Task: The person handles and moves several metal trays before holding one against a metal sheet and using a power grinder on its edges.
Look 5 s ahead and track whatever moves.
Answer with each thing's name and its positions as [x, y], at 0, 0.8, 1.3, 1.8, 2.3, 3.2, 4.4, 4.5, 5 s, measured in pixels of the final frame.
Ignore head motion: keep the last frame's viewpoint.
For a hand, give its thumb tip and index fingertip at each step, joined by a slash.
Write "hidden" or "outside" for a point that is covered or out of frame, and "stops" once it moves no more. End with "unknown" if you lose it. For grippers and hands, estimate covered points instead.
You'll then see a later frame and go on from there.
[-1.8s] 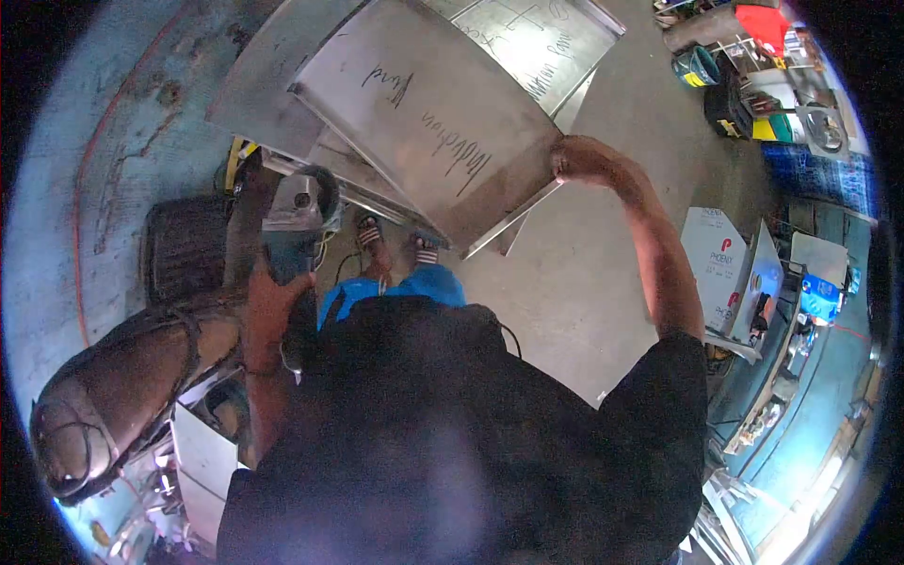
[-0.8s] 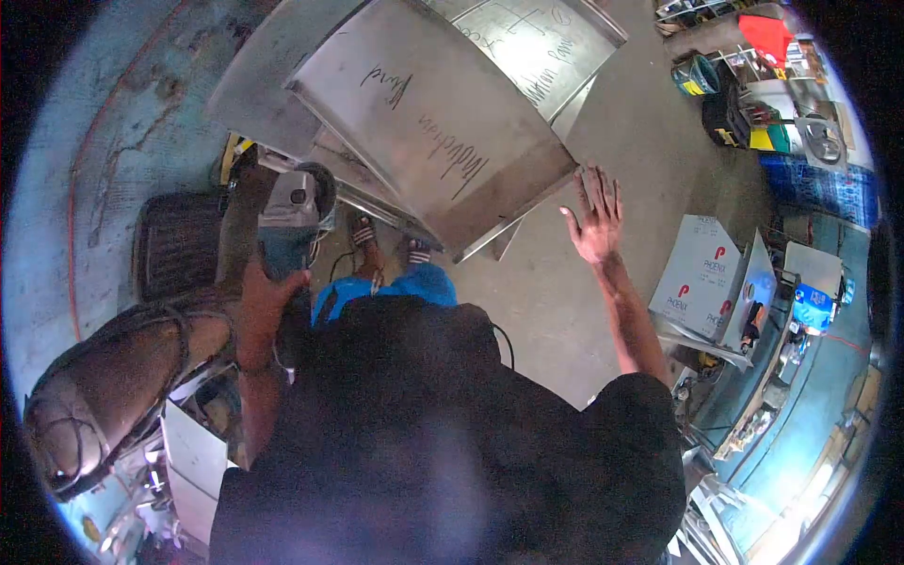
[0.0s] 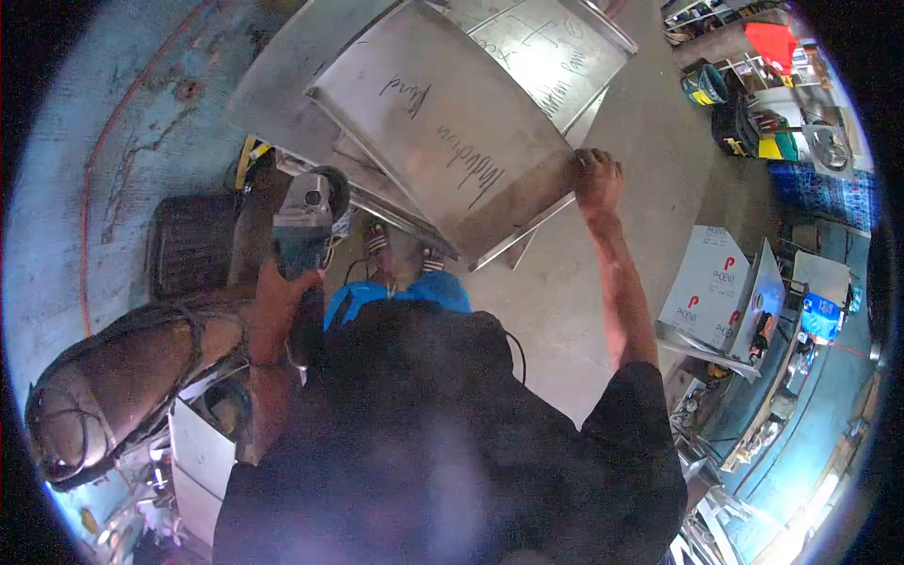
teal angle grinder: [301, 246] [278, 251] [275, 258] [276, 254] [273, 242] [282, 241] [295, 232] stops
left hand: [320, 272]/[289, 243] [295, 274]/[265, 250] [293, 278]/[268, 262] [290, 275]/[265, 257] [288, 266]/[265, 244] [295, 260]/[271, 234] [309, 257]/[284, 228] stops
right hand: [578, 161]/[581, 155] [555, 136]/[558, 129] [418, 211]/[421, 202] [418, 210]/[421, 201] [511, 237]/[517, 227] [510, 224]/[515, 215] [543, 205]/[553, 193] [542, 205]/[555, 195] [547, 192]/[559, 186]

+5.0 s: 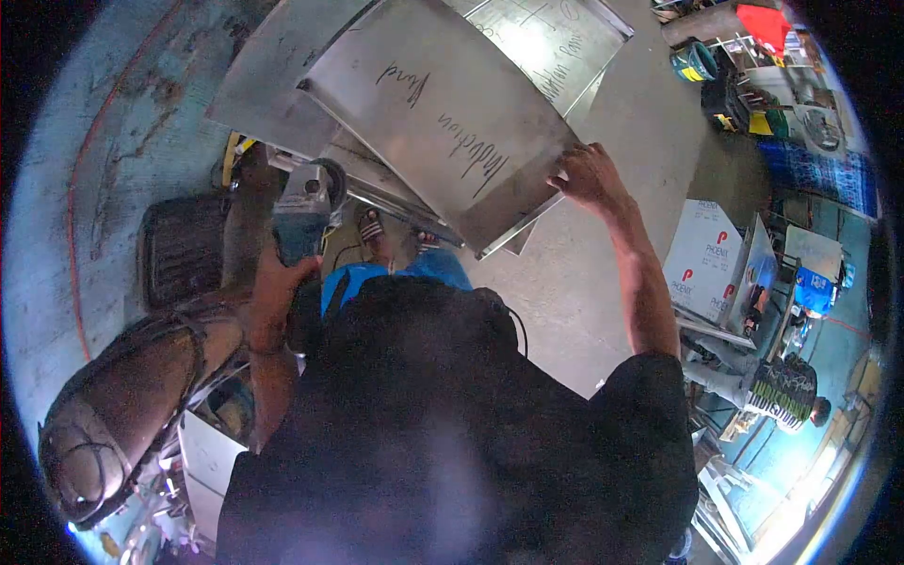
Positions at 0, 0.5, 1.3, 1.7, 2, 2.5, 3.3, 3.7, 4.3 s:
teal angle grinder: [299, 234] [299, 235] [216, 228] [183, 236] [162, 253] [141, 305] [145, 280] [148, 198] [186, 42]
steel tray marked only "Induction Panel": [445, 119] [452, 120] [445, 109] [430, 95] [428, 70] [327, 66] [317, 68] stops
left hand: [318, 260]/[285, 234] [317, 258]/[286, 233] [234, 242]/[219, 223] [194, 244]/[188, 231] [172, 258]/[169, 249] [149, 306]/[144, 304] [150, 266]/[133, 269] [158, 202]/[140, 201] [190, 50]/[188, 47]
right hand: [553, 180]/[564, 174] [567, 189]/[569, 209] [532, 208]/[540, 199] [571, 167]/[569, 153] [602, 99]/[610, 100] outside outside outside outside

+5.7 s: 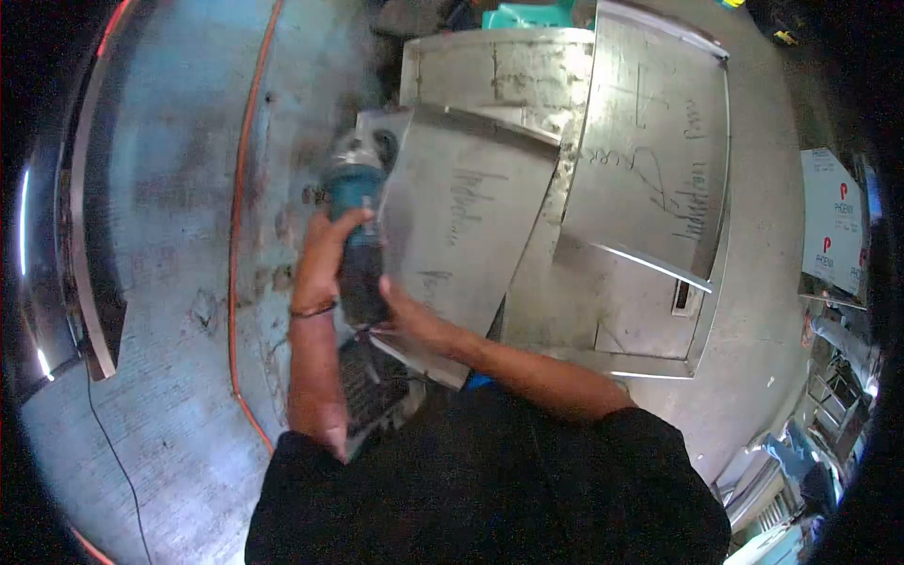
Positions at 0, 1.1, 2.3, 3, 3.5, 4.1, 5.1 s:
teal angle grinder: [356, 206] [396, 178] [401, 169] [410, 169] [406, 170] [429, 173] [464, 189]
left hand: [367, 211]/[362, 205] [417, 182]/[397, 170] [422, 177]/[406, 165] [429, 178]/[412, 163] [423, 177]/[406, 164] [447, 185]/[429, 168] [485, 205]/[461, 178]
right hand: [396, 266]/[360, 289] [501, 114]/[513, 100] [497, 127]/[503, 113] [497, 124]/[503, 115] [498, 118]/[504, 117] [498, 112]/[504, 121] [526, 87]/[518, 104]

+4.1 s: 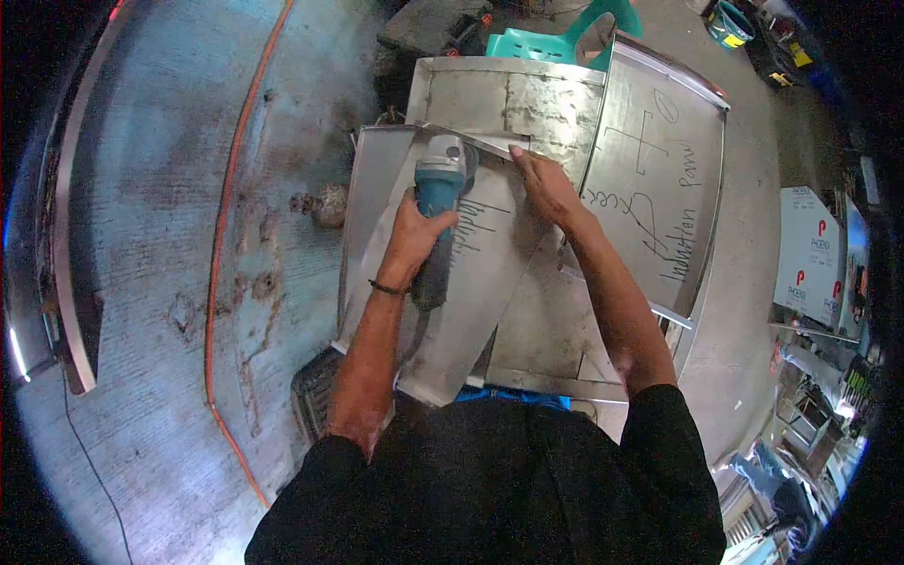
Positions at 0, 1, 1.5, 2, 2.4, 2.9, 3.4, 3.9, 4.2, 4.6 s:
teal angle grinder: [438, 202] [471, 221] [488, 230] [505, 236] [512, 240] [476, 223] [475, 225] [436, 205] [411, 204] [371, 257]
left hand: [456, 216]/[437, 195] [492, 239]/[467, 209] [506, 250]/[481, 217] [521, 258]/[490, 220] [526, 265]/[483, 217] [496, 241]/[474, 214] [494, 245]/[469, 216] [456, 219]/[434, 198] [431, 217]/[410, 197] [391, 273]/[376, 248]
right hand: [515, 149]/[514, 156] [545, 128]/[528, 139] [557, 125]/[532, 129] [581, 119]/[536, 130] [588, 116]/[537, 130] [582, 117]/[535, 132] [578, 119]/[536, 134] [575, 118]/[535, 135] [537, 141]/[542, 138] [532, 167]/[528, 165]

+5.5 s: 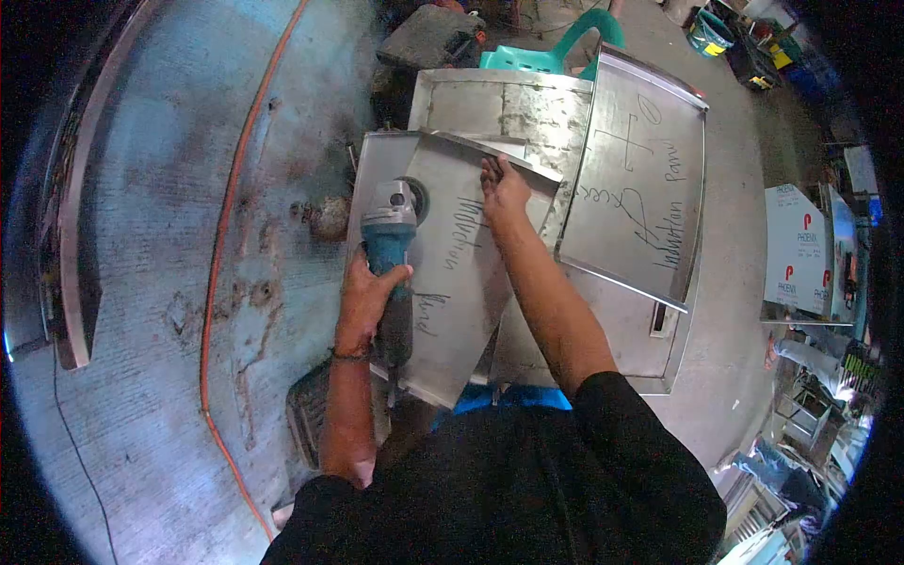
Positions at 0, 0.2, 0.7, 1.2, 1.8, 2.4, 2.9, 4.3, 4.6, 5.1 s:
teal angle grinder: [390, 251] [394, 247] [396, 245] [369, 246] [356, 250] [349, 255] [345, 274] [331, 346] [350, 362] [483, 267]
left hand: [406, 268]/[390, 252] [411, 263]/[394, 244] [418, 260]/[399, 239] [388, 259]/[370, 236] [372, 259]/[357, 244] [366, 266]/[354, 252] [361, 285]/[347, 271] [346, 362]/[333, 340] [369, 375]/[350, 352] [502, 276]/[484, 255]
right hand: [501, 157]/[496, 158] [496, 156]/[491, 156] [486, 153]/[479, 150] [464, 159]/[462, 146] [440, 147]/[430, 138] [437, 143]/[427, 133] [531, 168]/[518, 176] [552, 183]/[548, 174] [552, 185]/[544, 172] [606, 256]/[590, 240]

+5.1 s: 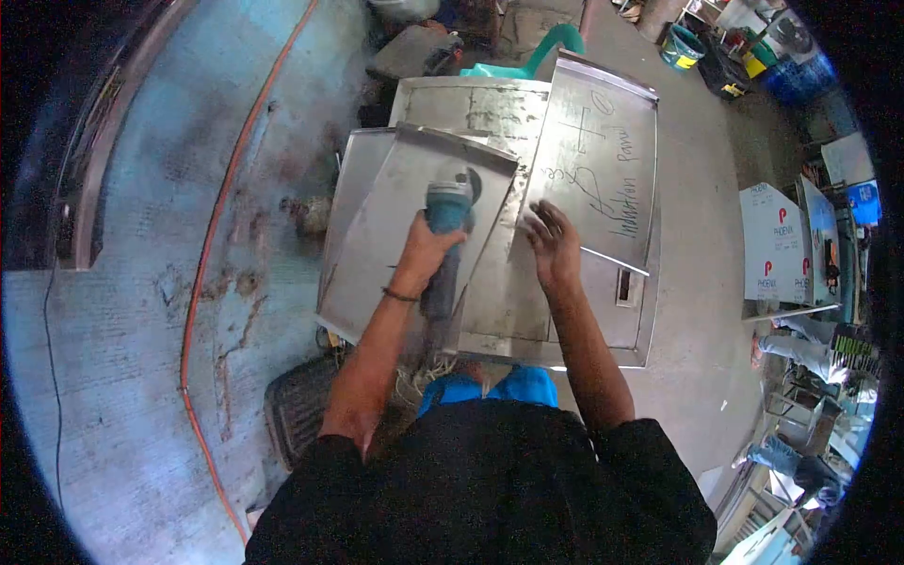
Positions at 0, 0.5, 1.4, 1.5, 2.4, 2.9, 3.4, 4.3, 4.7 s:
teal angle grinder: [445, 226] [468, 211] [479, 204] [477, 202] [479, 205] [457, 204] [360, 250] [285, 380] [330, 480]
left hand: [461, 232]/[447, 217] [484, 222]/[472, 208] [494, 214]/[480, 196] [493, 213]/[479, 195] [495, 215]/[483, 201] [473, 216]/[453, 198] [378, 260]/[358, 239] [307, 393]/[279, 370] [353, 490]/[328, 472]
right hand: [556, 212]/[541, 202] [590, 272]/[578, 261] [588, 275]/[576, 265] [590, 274]/[577, 264] [588, 274]/[574, 265] [570, 248]/[553, 241] [510, 160]/[500, 158] [457, 141]/[480, 141] [475, 138]/[471, 138]

